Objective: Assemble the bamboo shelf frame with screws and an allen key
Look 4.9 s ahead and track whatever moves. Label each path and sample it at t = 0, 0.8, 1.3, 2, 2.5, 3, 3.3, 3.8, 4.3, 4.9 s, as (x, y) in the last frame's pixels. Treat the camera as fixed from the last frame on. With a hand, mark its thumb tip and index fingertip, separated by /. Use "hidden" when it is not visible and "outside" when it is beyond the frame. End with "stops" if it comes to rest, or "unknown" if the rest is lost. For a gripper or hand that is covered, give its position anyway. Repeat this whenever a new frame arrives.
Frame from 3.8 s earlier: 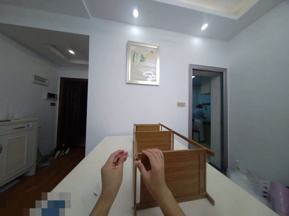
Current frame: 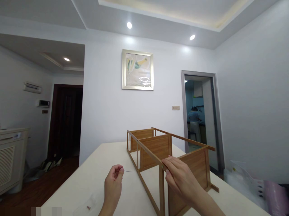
bamboo shelf frame: (163, 161) (160, 162) (159, 162) (155, 161) (161, 163) (160, 165) (162, 164) (160, 165) stops
silver allen key: (126, 171) (136, 181) (108, 209) (116, 179) (135, 186) (165, 173) (165, 167) (171, 153) (174, 160) (170, 160)
left hand: (124, 166)/(122, 167) (134, 174)/(134, 176) (100, 206)/(105, 201) (111, 178)/(112, 181) (133, 187)/(133, 192) (160, 171)/(157, 173) (167, 166)/(164, 169) (153, 159)/(149, 160) (157, 160)/(152, 161) (153, 163)/(152, 155)
right hand: (169, 168)/(160, 166) (205, 162)/(197, 155) (173, 155)/(170, 154) (176, 153)/(173, 153) (188, 153)/(185, 153) (190, 159)/(187, 153) (168, 171)/(165, 170) (174, 158)/(171, 154) (178, 166)/(174, 159) (174, 168)/(168, 161)

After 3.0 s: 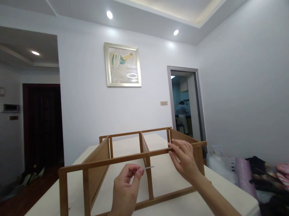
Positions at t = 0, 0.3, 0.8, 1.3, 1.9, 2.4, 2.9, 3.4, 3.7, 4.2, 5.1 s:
silver allen key: (147, 168) (147, 163) (153, 148) (156, 154) (153, 155) stops
left hand: (141, 167)/(140, 169) (148, 161)/(147, 164) (138, 155)/(134, 157) (141, 156)/(137, 158) (138, 159)/(137, 152) (138, 159)/(137, 152) (142, 157)/(139, 154) (149, 153)/(149, 156) stops
right hand: (172, 151)/(168, 146) (149, 165)/(146, 165) (156, 152)/(153, 149) (160, 159)/(156, 154) (157, 161)/(150, 156) (155, 162)/(151, 159) (155, 156)/(154, 163) (156, 159)/(154, 153) (154, 158)/(155, 163) (158, 165)/(153, 160) (158, 164)/(152, 158)

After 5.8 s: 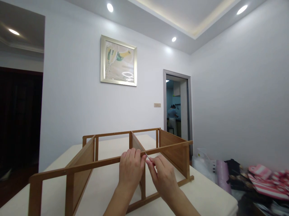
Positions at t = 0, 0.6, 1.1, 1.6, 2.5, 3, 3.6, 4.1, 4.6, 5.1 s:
left hand: (142, 154)/(140, 157) (143, 155)/(141, 152) (141, 155)/(145, 147) (139, 155)/(146, 149) (141, 155)/(146, 149) (141, 155)/(146, 148) (142, 154)/(146, 148) (142, 155)/(146, 150) stops
right hand: (149, 161)/(149, 164) (150, 158)/(152, 168) (151, 159)/(148, 163) (151, 159)/(146, 159) (151, 156)/(150, 158) (153, 161)/(149, 160) (152, 163)/(145, 158) (153, 163)/(146, 155) (152, 162)/(150, 164) (153, 160)/(150, 164)

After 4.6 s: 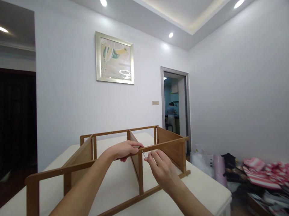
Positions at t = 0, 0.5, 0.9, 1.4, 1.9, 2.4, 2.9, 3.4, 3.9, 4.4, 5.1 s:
right hand: (148, 159)/(146, 161) (149, 156)/(146, 160) (153, 161)/(147, 165) (152, 156)/(148, 163) (151, 156)/(147, 163) (150, 158)/(146, 163) (148, 157)/(151, 164) (146, 159)/(148, 168) (147, 154)/(148, 165) stops

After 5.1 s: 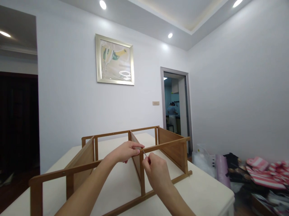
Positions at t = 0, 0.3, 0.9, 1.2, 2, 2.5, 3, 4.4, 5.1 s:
silver allen key: (146, 155) (146, 154) (150, 154) (146, 155) (131, 144) (105, 170) (106, 170) (102, 171) (102, 171)
left hand: (138, 152)/(144, 148) (140, 151)/(144, 147) (143, 146)/(146, 144) (125, 145)/(126, 141) (95, 163)/(87, 168) (100, 167)/(93, 169) stops
right hand: (148, 156)/(149, 166) (149, 157)/(149, 165) (153, 157)/(158, 169) (150, 159)/(147, 165) (134, 150)/(130, 150) (112, 176)/(108, 170) (110, 178)/(106, 172) (110, 177)/(102, 172) (108, 179)/(102, 174)

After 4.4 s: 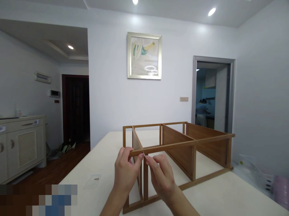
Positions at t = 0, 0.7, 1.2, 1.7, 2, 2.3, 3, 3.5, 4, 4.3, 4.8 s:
right hand: (151, 163)/(146, 157) (149, 165)/(145, 159) (150, 165)/(145, 155) (151, 166)/(144, 158) (153, 163)/(145, 157) (151, 164)/(141, 158) (151, 164)/(143, 153) (150, 162)/(149, 162) (150, 163)/(149, 160) (149, 162)/(148, 161) (148, 163)/(148, 168)

